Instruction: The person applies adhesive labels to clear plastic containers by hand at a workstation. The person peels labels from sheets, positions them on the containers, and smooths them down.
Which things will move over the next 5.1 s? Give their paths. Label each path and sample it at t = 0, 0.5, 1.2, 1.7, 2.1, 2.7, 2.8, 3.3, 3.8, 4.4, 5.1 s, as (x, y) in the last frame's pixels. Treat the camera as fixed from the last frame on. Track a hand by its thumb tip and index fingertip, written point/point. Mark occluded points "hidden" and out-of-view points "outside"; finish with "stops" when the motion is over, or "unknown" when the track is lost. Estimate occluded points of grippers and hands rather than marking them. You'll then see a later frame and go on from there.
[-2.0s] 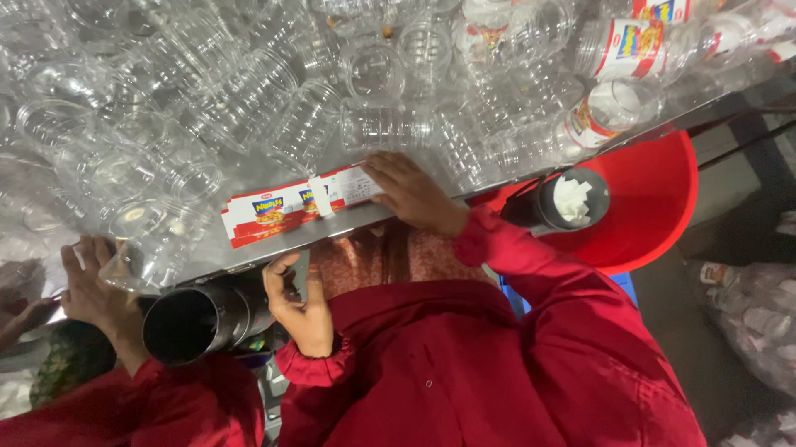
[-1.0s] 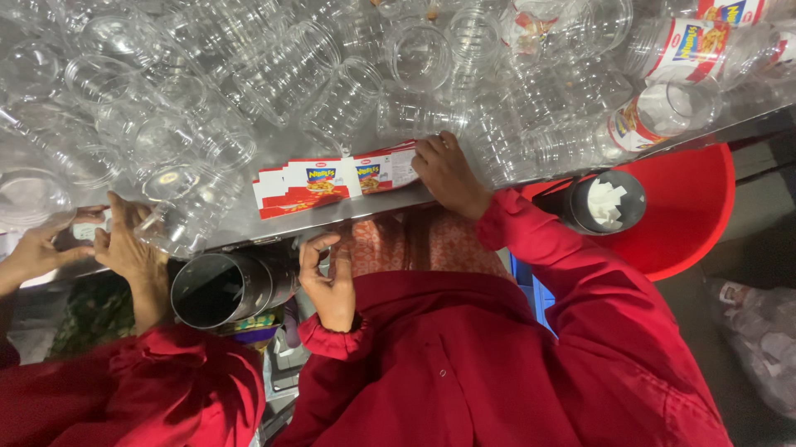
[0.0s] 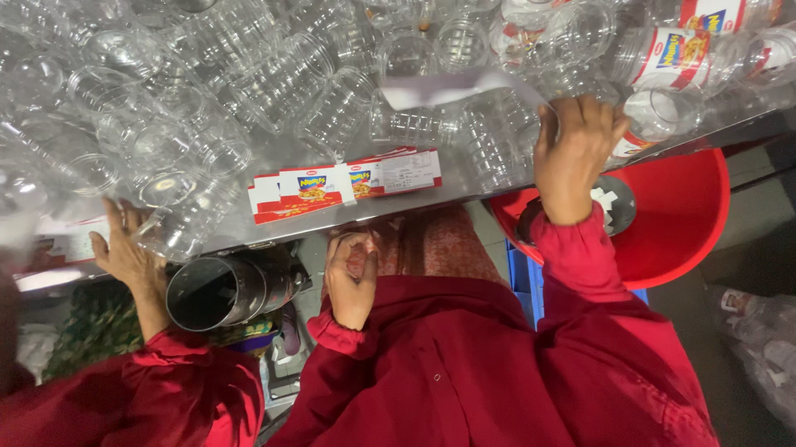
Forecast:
red and white noodles label: (460, 87) (416, 267) (423, 271) (346, 241) (390, 228) (384, 227) (389, 229) (396, 232) (401, 233) (453, 251) (539, 267)
small white backing paper strip: hidden hidden hidden hidden hidden hidden hidden (493, 225) (588, 196) hidden hidden
left hand: (370, 250)/(363, 233) (405, 268)/(401, 251) (414, 276)/(414, 269) (337, 258)/(299, 234) (387, 276)/(370, 228) (396, 276)/(379, 229) (396, 278)/(384, 230) (387, 269)/(371, 223) (370, 256)/(372, 217) (411, 267)/(430, 230) (475, 186)/(514, 153)
right hand: (540, 119)/(544, 116) (419, 248)/(414, 232) (426, 257)/(429, 257) (406, 283)/(396, 254) (410, 283)/(416, 264) (407, 268)/(405, 259) (405, 274)/(411, 266) (503, 201)/(496, 211) (581, 219)/(573, 205) (489, 310)/(481, 280) (543, 242)/(543, 250)

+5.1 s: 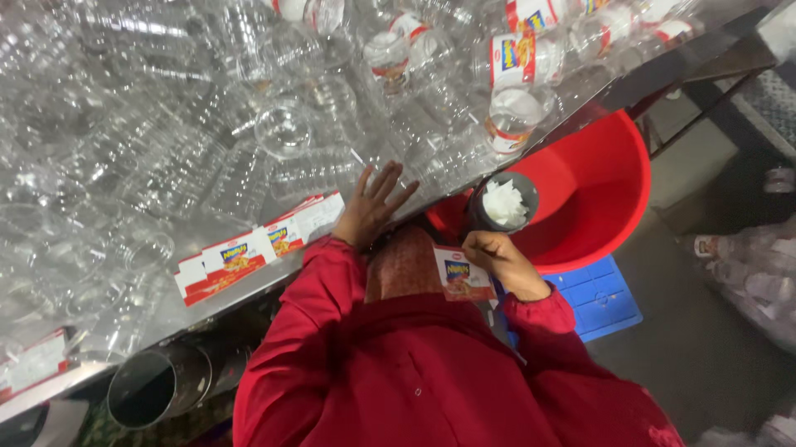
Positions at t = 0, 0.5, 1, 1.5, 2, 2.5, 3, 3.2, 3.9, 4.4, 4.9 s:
red and white noodles label: (466, 276) (462, 198) (431, 302) (389, 324) (384, 323) (358, 303) (336, 293) (335, 294) (344, 284) (390, 65) hidden
clear ribbed plastic jar: (392, 164) (356, 249) (345, 312) (348, 323) (342, 326) (322, 334) (274, 286) (272, 301) (291, 312) (386, 71) hidden
left hand: (393, 217)/(414, 179) (335, 247)/(301, 211) (334, 305)/(345, 271) (367, 332)/(354, 279) (366, 330)/(352, 280) (328, 298)/(330, 301) (278, 297)/(291, 299) (297, 294)/(302, 301) (334, 304)/(322, 328) (280, 291)/(257, 283) (330, 252)/(293, 223)
right hand: (464, 251)/(466, 258) (454, 177)/(435, 172) (437, 277)/(442, 278) (395, 303)/(404, 301) (388, 300)/(395, 288) (396, 317)/(364, 284) (387, 320)/(377, 303) (385, 329)/(368, 306) (368, 289)/(366, 229) (482, 68)/(492, 43) (382, 205)/(375, 186)

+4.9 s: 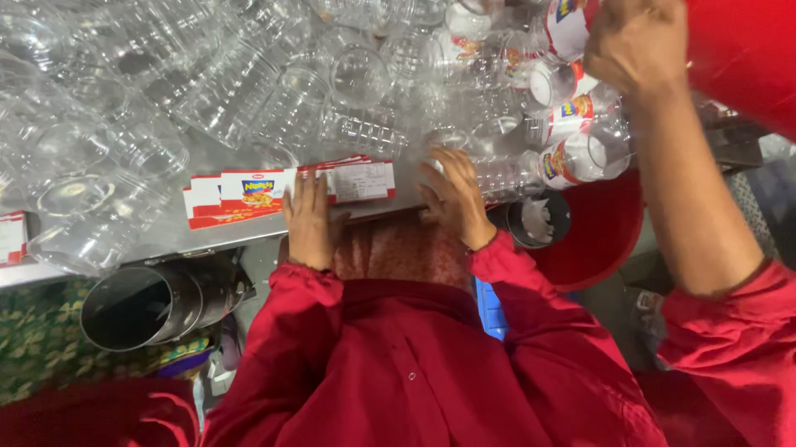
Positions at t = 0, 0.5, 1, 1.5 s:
red and white noodles label: (333, 184) (341, 185) (340, 183) (353, 193)
left hand: (346, 215)/(321, 175) (351, 207)/(357, 191) (351, 199)/(351, 200) (408, 213)/(378, 169)
right hand: (421, 186)/(422, 165) (458, 179)/(468, 151) (470, 160)/(502, 134) (483, 126)/(508, 97)

